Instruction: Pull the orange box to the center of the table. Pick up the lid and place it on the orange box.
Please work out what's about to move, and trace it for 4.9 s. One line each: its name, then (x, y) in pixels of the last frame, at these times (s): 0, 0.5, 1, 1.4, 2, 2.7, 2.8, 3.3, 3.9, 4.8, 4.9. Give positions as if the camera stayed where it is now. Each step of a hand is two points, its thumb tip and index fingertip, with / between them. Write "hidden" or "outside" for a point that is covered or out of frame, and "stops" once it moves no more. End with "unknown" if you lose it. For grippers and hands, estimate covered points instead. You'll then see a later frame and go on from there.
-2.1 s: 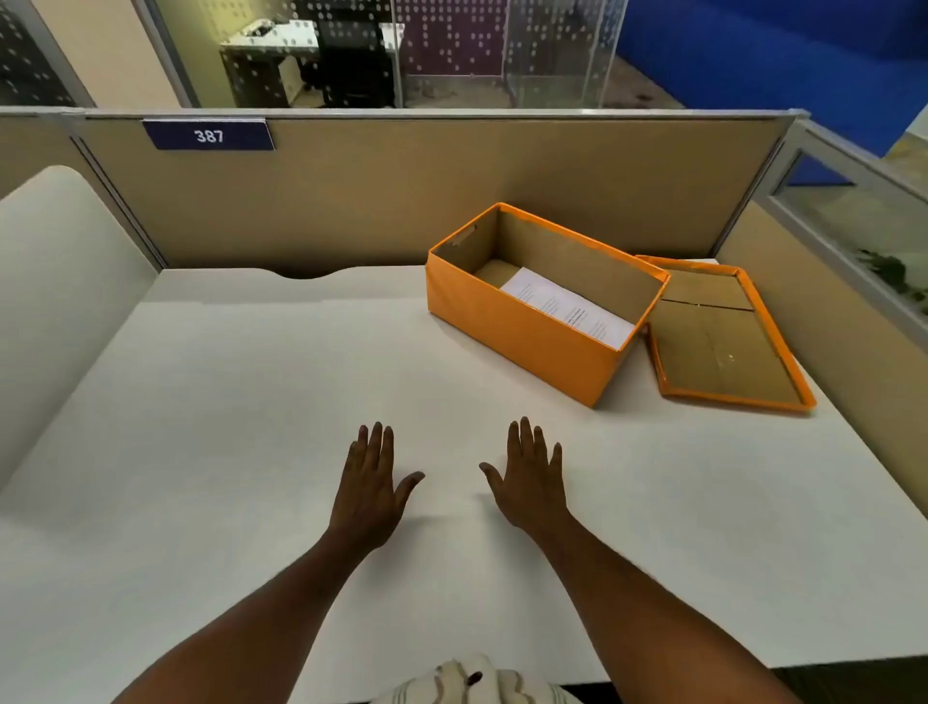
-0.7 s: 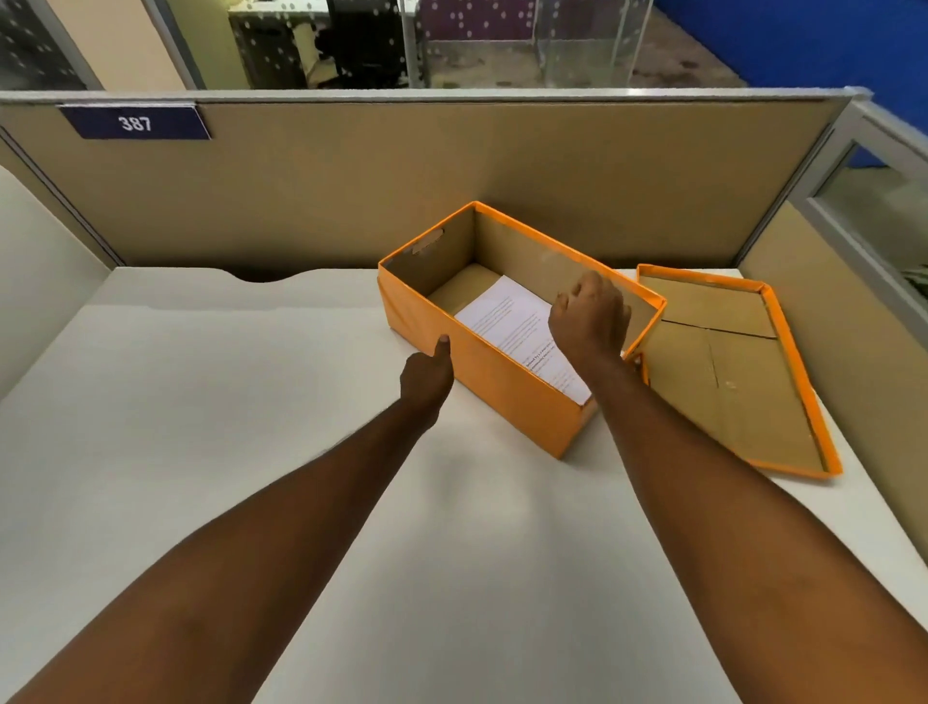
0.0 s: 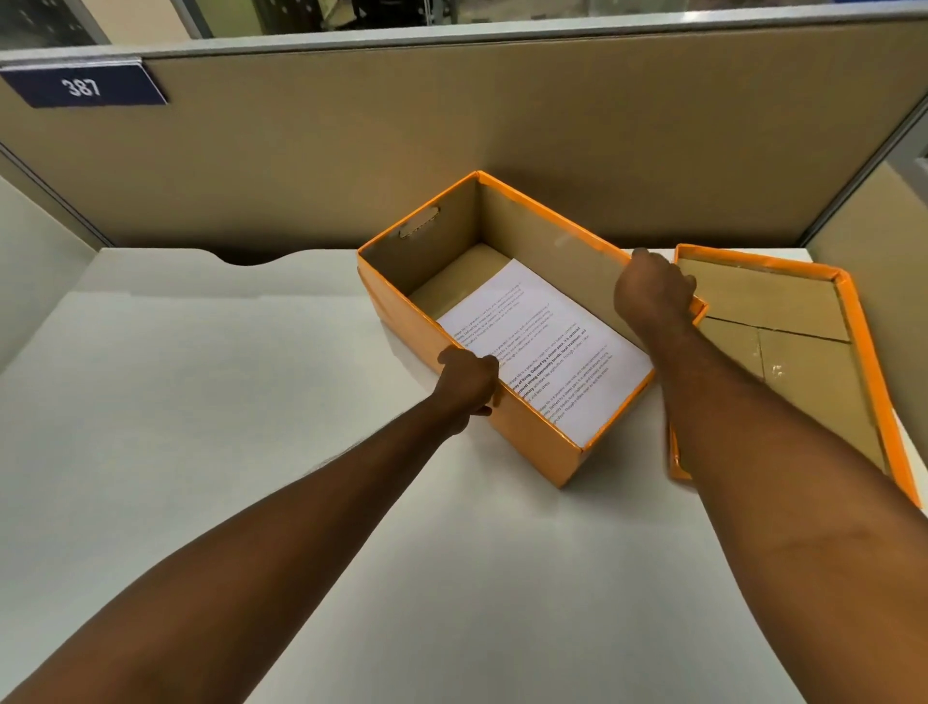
orange cardboard box: (522, 322) (463, 391) (352, 509) (323, 532) (307, 560) outside stops
orange box lid: (783, 370) (783, 370) (783, 370) (783, 370) (783, 370) (783, 370) (783, 370) (783, 370) (770, 375) (795, 410) (807, 402)
left hand: (489, 365)/(475, 362) (373, 406)/(383, 410) (206, 493)/(220, 529) (172, 502)/(178, 548) (143, 547)/(179, 572) (222, 572)/(233, 545) (304, 579)/(313, 550) (651, 459)/(622, 491) (688, 376)/(651, 374) (767, 345)/(738, 390) (861, 333)/(821, 385)
right hand: (629, 283)/(641, 265) (605, 392)/(608, 383) (477, 560)/(479, 558) (427, 613)/(431, 612) (409, 667)/(418, 656) (459, 598)/(481, 631) (510, 581)/(536, 609) (764, 491)/(791, 506) (866, 398)/(903, 404) outside outside

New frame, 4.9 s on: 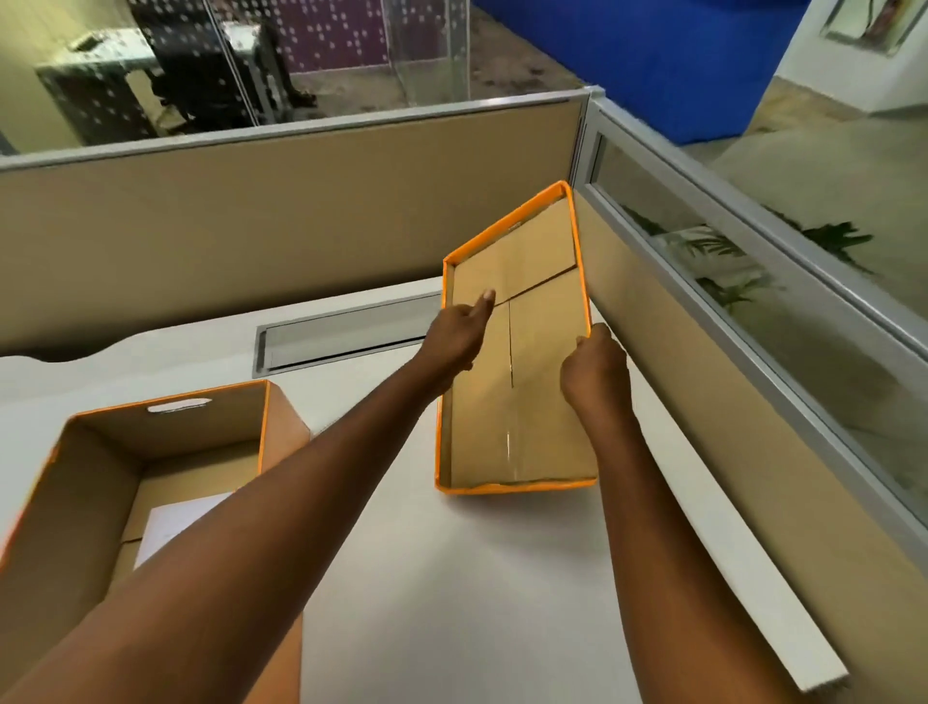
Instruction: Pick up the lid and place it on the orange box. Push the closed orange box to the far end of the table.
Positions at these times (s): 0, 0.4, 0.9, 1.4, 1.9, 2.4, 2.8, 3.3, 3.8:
orange box lid: (515, 345) (360, 281) (195, 411) (134, 511) (111, 577) (125, 591) (137, 579) stops
left hand: (494, 289)/(495, 327) (435, 313)/(400, 331) (17, 384)/(61, 348) outside outside outside/(16, 534) outside/(28, 526) outside/(41, 538) outside/(33, 563)
right hand: (582, 346)/(588, 336) (390, 380)/(414, 342) (273, 409)/(354, 385) (223, 482)/(277, 460) (183, 553)/(243, 523) (188, 588)/(236, 572) (200, 574)/(252, 554) (216, 572)/(265, 559) (215, 578)/(249, 560)

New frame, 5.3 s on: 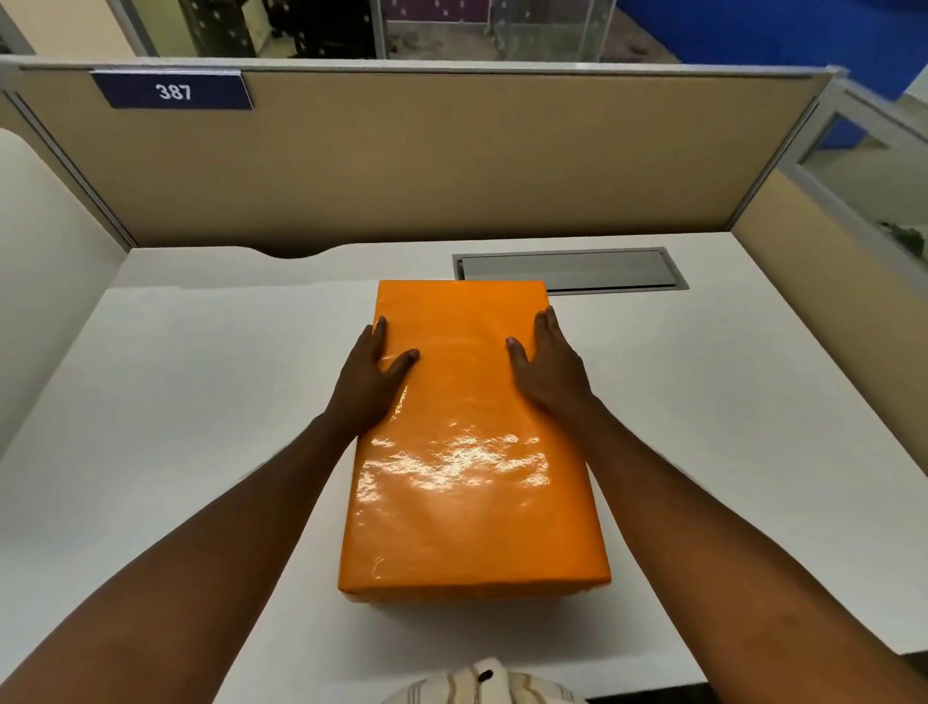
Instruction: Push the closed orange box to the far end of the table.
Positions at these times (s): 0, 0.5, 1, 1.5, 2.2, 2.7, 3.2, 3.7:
orange cardboard box: (471, 597) (471, 597) (476, 601) (465, 589) (239, 473) (137, 403) (108, 385) (99, 373)
orange box lid: (468, 428) (468, 424) (471, 428) (455, 423) (251, 326) (146, 274) (113, 266) (91, 256)
left hand: (414, 349)/(380, 318) (360, 367)/(356, 368) (360, 464)/(358, 440) (336, 461)/(349, 444) (100, 354)/(107, 361) (1, 310)/(5, 312) outside (15, 297)/(19, 306)
right hand: (511, 341)/(544, 311) (562, 360)/(579, 340) (575, 440)/(579, 411) (566, 431)/(567, 404) (336, 321)/(346, 309) (227, 268)/(245, 262) (187, 262)/(209, 254) (168, 259)/(191, 250)

